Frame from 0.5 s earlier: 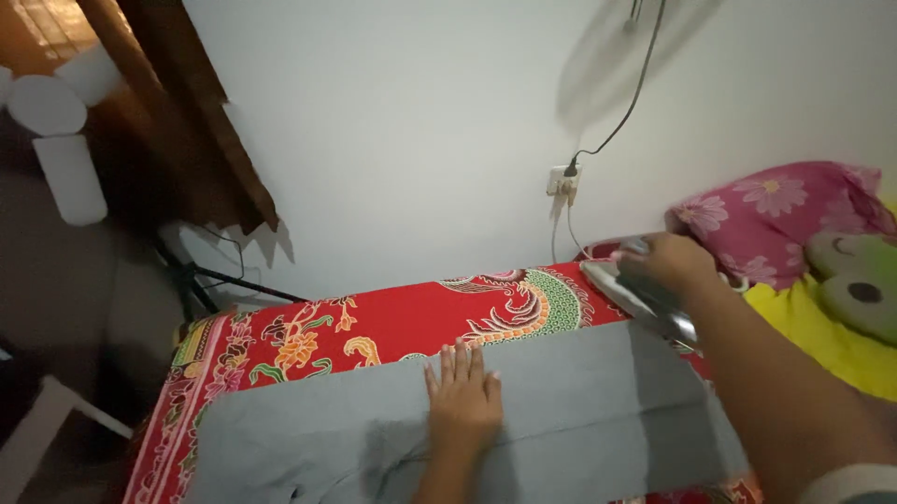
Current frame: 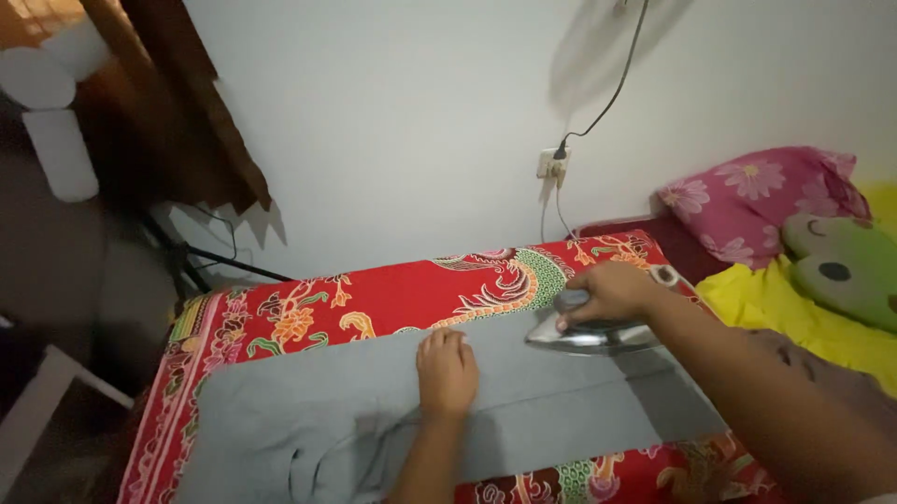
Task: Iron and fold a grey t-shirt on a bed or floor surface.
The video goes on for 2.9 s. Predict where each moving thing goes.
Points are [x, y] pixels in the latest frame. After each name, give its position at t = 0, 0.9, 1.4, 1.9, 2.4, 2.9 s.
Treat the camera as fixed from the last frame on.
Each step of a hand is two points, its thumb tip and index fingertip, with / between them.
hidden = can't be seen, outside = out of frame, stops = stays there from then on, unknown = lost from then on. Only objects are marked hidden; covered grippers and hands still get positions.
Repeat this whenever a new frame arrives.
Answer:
clothes iron: [596, 326] [569, 346] [604, 297] [555, 315] [367, 385] [292, 367]
left hand: [464, 338]/[461, 335] [443, 374]/[432, 347] [465, 381]/[452, 348] [446, 373]/[437, 343] [240, 402]/[215, 412] [252, 406]/[230, 409]
right hand: [561, 327]/[564, 299] [527, 338]/[545, 304] [561, 272]/[588, 261] [523, 311]/[528, 278] [314, 376]/[345, 347] [239, 376]/[269, 340]

